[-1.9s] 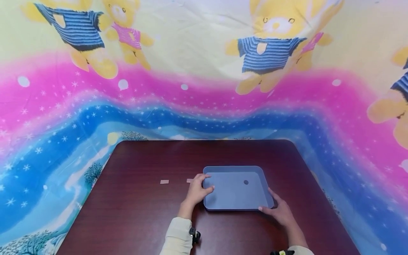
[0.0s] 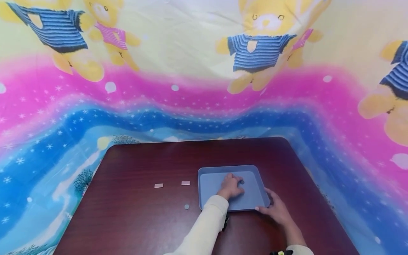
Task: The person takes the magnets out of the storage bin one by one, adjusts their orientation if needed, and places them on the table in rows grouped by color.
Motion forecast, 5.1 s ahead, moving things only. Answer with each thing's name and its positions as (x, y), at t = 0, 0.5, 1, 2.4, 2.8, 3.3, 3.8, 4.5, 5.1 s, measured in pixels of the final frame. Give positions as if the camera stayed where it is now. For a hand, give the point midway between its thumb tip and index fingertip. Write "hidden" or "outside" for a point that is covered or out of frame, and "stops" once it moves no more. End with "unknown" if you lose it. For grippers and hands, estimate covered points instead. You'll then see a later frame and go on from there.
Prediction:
small round gray magnet: (242, 182) (243, 188) (244, 190) (242, 194) (231, 194) (217, 195) (202, 195) (181, 198) (163, 206)
left hand: (246, 188) (246, 190) (246, 192) (245, 195) (234, 195) (220, 195) (205, 196) (183, 200) (164, 207)

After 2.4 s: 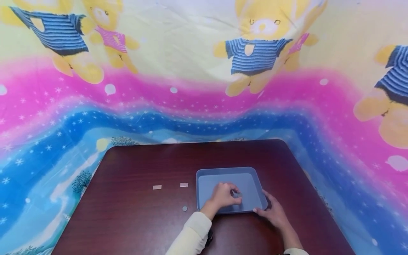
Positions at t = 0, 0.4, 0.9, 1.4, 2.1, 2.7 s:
small round gray magnet: (240, 196) (229, 195) (214, 197) (200, 197) (179, 200) (160, 207)
left hand: (243, 197) (232, 196) (217, 197) (203, 197) (181, 201) (162, 209)

